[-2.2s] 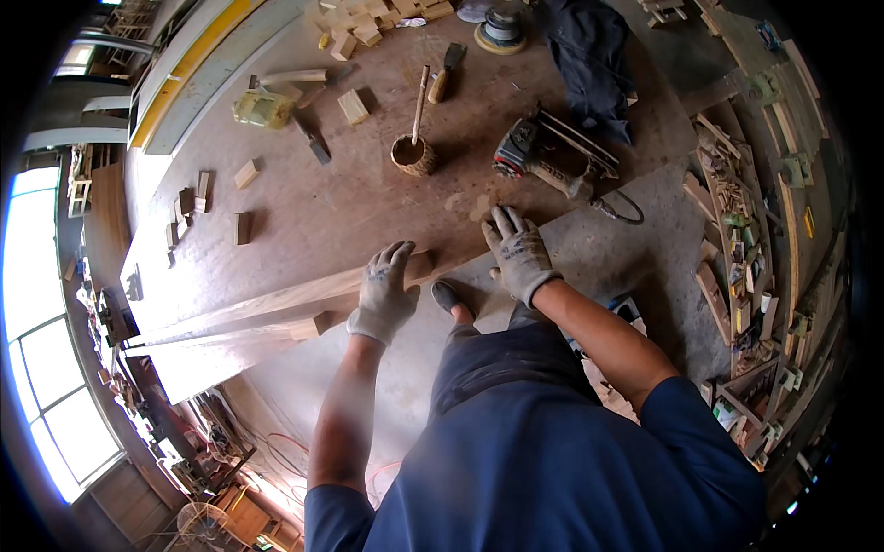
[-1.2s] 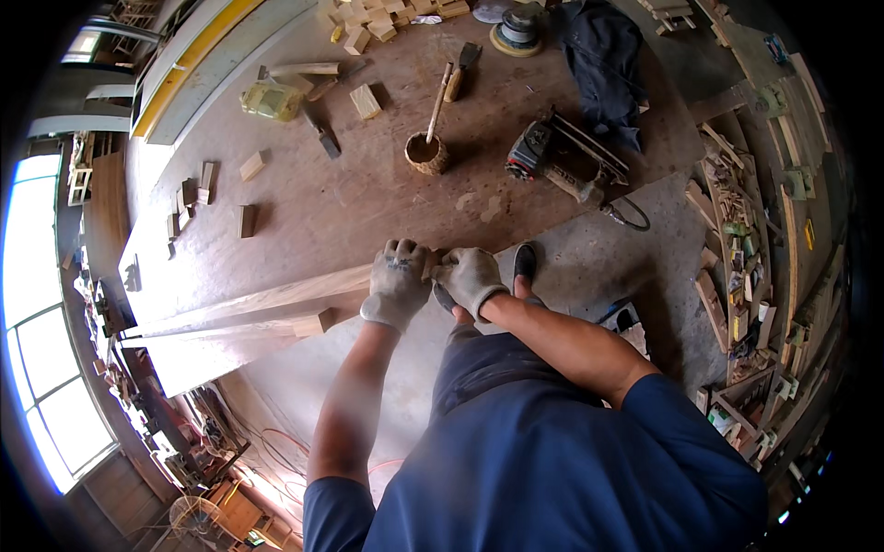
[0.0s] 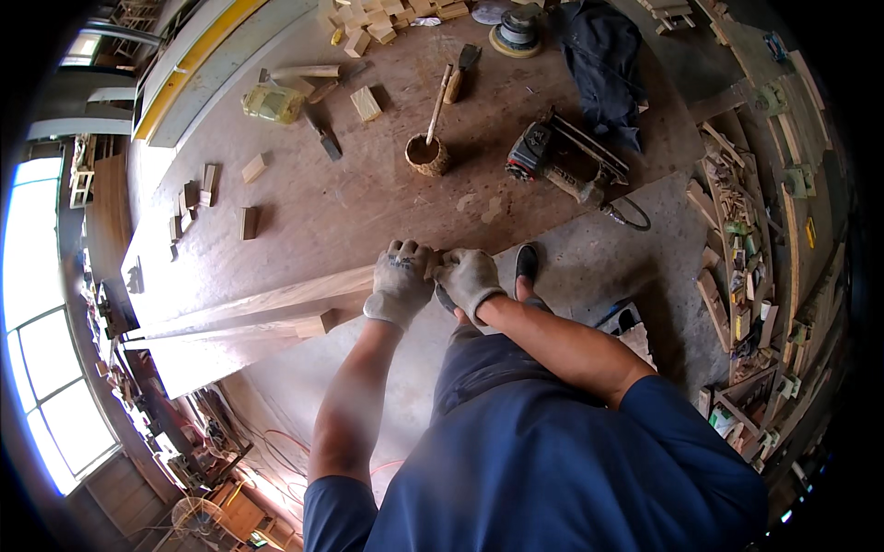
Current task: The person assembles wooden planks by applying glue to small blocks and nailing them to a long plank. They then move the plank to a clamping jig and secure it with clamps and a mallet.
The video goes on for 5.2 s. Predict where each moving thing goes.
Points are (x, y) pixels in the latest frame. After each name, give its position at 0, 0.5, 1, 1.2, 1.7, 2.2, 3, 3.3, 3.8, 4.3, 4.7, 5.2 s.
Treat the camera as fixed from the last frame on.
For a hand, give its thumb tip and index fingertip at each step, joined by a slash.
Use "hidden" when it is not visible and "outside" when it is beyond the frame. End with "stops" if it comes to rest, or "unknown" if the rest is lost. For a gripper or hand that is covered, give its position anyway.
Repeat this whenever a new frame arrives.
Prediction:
grey and red pneumatic nail gun: (559, 157) (559, 157) (557, 158) (546, 160) (507, 255) (498, 254) (498, 256) (498, 255) (501, 254) (516, 227) (439, 208) (391, 228)
left hand: (427, 275)/(428, 253) (425, 274)/(426, 253) (424, 275)/(426, 255) (424, 274)/(427, 254) (422, 277)/(425, 254) (425, 276)/(427, 252) (425, 275)/(428, 253) (426, 275)/(428, 253) (426, 275)/(428, 253) (431, 269)/(433, 249) (458, 254)/(450, 237) (468, 248)/(465, 236)
right hand: (432, 271)/(443, 267) (459, 252)/(468, 247) (560, 182)/(558, 146) (554, 183)/(557, 150) (498, 272)/(492, 252) (490, 273)/(480, 250) (489, 274)/(477, 249) (490, 273)/(480, 250) (501, 274)/(489, 252) (512, 257)/(507, 234) (448, 237)/(441, 218) (403, 254)/(407, 239)

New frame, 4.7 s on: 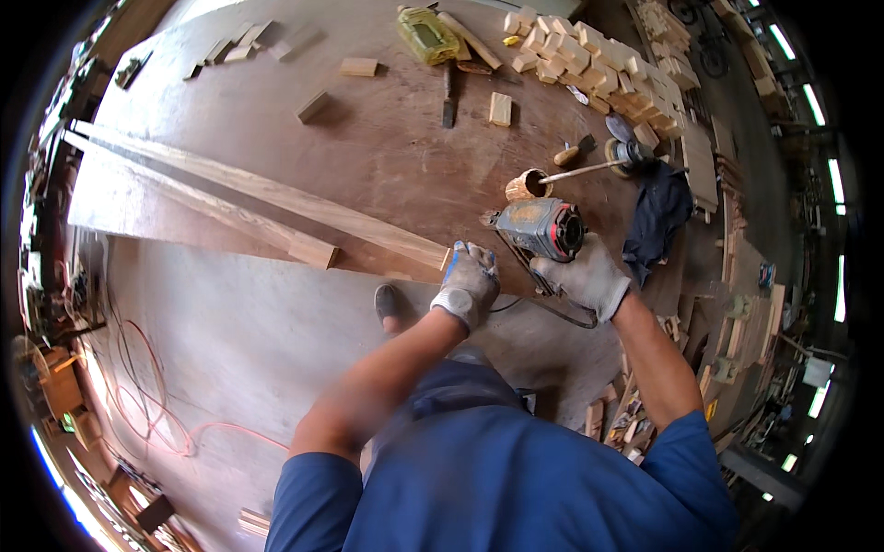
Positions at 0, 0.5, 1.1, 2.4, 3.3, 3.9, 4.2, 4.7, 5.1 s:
grey and red pneumatic nail gun: (544, 237) (488, 224) (451, 219) (428, 223) (593, 243) (588, 252) stops
long wooden plank with end blocks: (256, 185) (256, 185) (256, 185) (256, 185) (256, 185) (256, 185) (256, 185) (256, 185) (193, 165)
left hand: (486, 276)/(484, 259) (494, 277)/(492, 265) (509, 257)/(512, 234) (502, 265)/(502, 246) (447, 260)/(450, 253) (430, 257)/(441, 246) (394, 241)/(407, 228) (332, 350)/(332, 350) (319, 391)/(319, 389)
right hand: (536, 263)/(532, 244) (496, 251)/(495, 240) (473, 238)/(492, 229) (461, 230)/(481, 231) (590, 258)/(602, 245) (554, 280)/(570, 252) (507, 301)/(519, 272) (455, 302)/(466, 273) (422, 266)/(442, 234)

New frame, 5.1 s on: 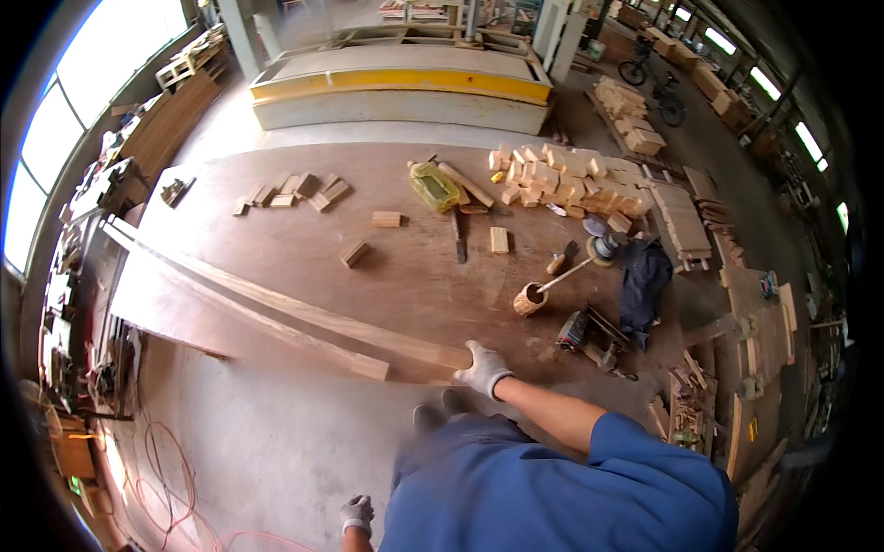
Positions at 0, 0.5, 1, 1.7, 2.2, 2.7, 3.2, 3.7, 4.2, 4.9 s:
long wooden plank with end blocks: (256, 293) (227, 288) (209, 281) (202, 265) (222, 277) (220, 266) (198, 257) (190, 257) (186, 258) (165, 287)
long wooden plank with end blocks: (231, 310) (231, 310) (231, 310) (231, 310) (233, 291) (234, 278) (212, 272) (206, 270) (205, 271) (196, 310)
left hand: (368, 494)/(368, 493) (398, 496)/(397, 499) (385, 508)/(386, 508) (305, 485)/(308, 485) (278, 480)/(286, 487) (226, 458)/(231, 460) (208, 430)/(210, 431) (182, 403)/(186, 406) (177, 405)/(180, 406) (164, 308)/(179, 307)
right hand: (457, 375)/(470, 348) (429, 369)/(432, 346) (430, 335)/(444, 342) (377, 298)/(398, 295) (246, 322)/(252, 273) (224, 300)/(238, 255) (193, 288)/(206, 246) (204, 287)/(208, 249) (206, 293)/(217, 258) (207, 357)/(219, 321)

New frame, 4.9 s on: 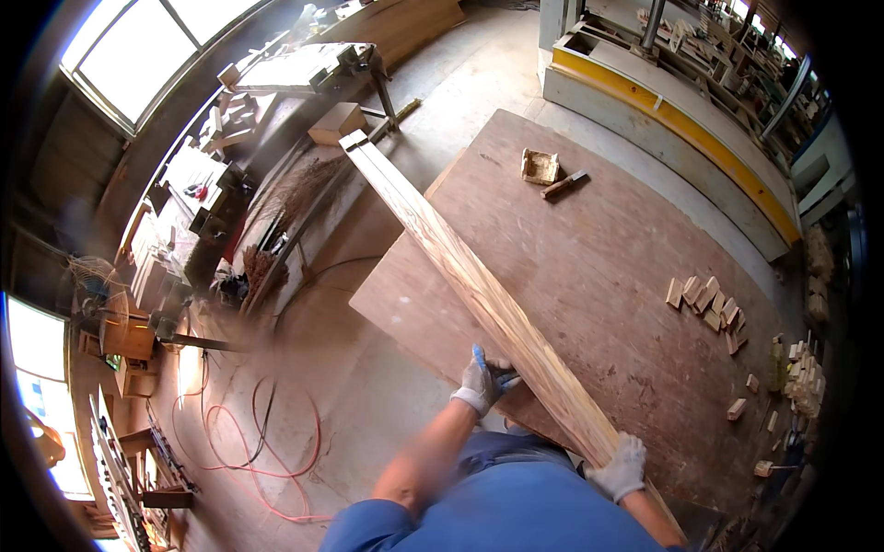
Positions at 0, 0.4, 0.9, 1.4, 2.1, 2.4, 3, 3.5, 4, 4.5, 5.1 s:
long wooden plank with end blocks: (544, 356) (518, 350) (441, 373) (414, 433) (379, 543) outside outside outside outside outside outside
long wooden plank with end blocks: (529, 367) (511, 359) (454, 375) (444, 418) (418, 503) (397, 538) (339, 540) outside outside outside outside
left hand: (478, 348)/(508, 357) (521, 351)/(542, 361) (461, 371)/(478, 372) (403, 432)/(421, 426) (371, 551)/(367, 542) outside outside outside outside outside outside
right hand: (589, 471)/(621, 437) (589, 512)/(622, 489) (579, 507)/(601, 481) (599, 433)/(599, 408) (458, 513)/(436, 482) (389, 546)/(368, 518) (272, 546)/(267, 529) outside/(239, 548) outside/(217, 551) outside/(187, 546) outside/(175, 550)

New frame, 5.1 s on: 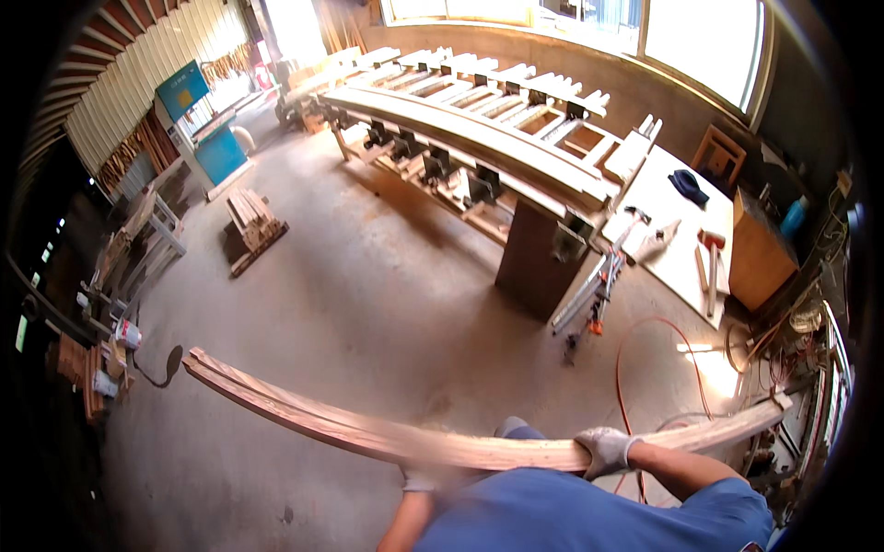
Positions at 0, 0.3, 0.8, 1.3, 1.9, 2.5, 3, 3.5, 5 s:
long wooden plank with end blocks: (490, 448) (465, 354) (412, 256) (395, 158) (405, 129) (397, 113) (407, 117) (438, 122) (458, 125)
long wooden plank with end blocks: (488, 461) (461, 367) (406, 265) (385, 166) (396, 135) (389, 118) (398, 121) (429, 128) (450, 130)
left hand: (407, 438)/(430, 432) (405, 330)/(423, 336) (383, 241)/(394, 237) (374, 141)/(385, 136) (386, 120)/(400, 117) (378, 107)/(387, 98) (361, 111)/(376, 114) (362, 107)/(370, 120) (386, 114)/(384, 118)
right hand: (582, 481)/(579, 450) (548, 391)/(546, 365) (499, 292)/(507, 277) (444, 190)/(464, 172) (438, 144)/(457, 133) (420, 120)/(439, 107) (425, 117)/(434, 110) (419, 122)/(431, 115) (411, 147)/(422, 145)

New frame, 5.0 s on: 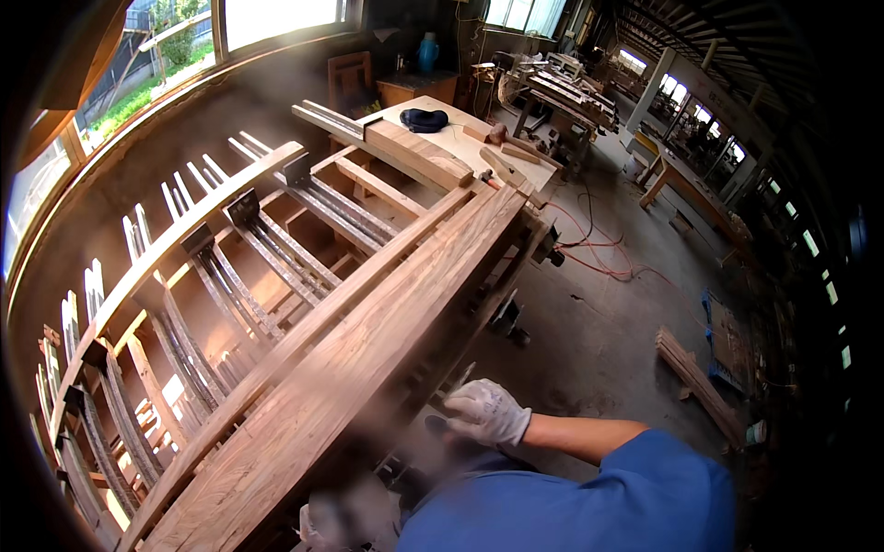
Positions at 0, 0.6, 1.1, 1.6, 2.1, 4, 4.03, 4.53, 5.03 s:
tapered wooden striking block: (511, 175) (511, 175) (511, 175) (511, 175) (511, 175) (571, 278) (569, 279) (560, 280) (551, 279)
left hand: (323, 501)/(331, 506) (428, 463)/(426, 461) (546, 358)/(537, 354) (526, 248)/(515, 235) (474, 220)/(449, 215) (569, 305)/(555, 294) (568, 306)/(554, 296) (549, 321)/(531, 314) (536, 328)/(518, 319)
right hand: (453, 426)/(449, 407) (544, 428)/(549, 428) (575, 390)/(577, 393) (585, 339)/(585, 345) (551, 234)/(552, 237) (587, 267)/(576, 265) (582, 267)/(572, 264) (576, 266)/(566, 263) (570, 261)/(561, 259)

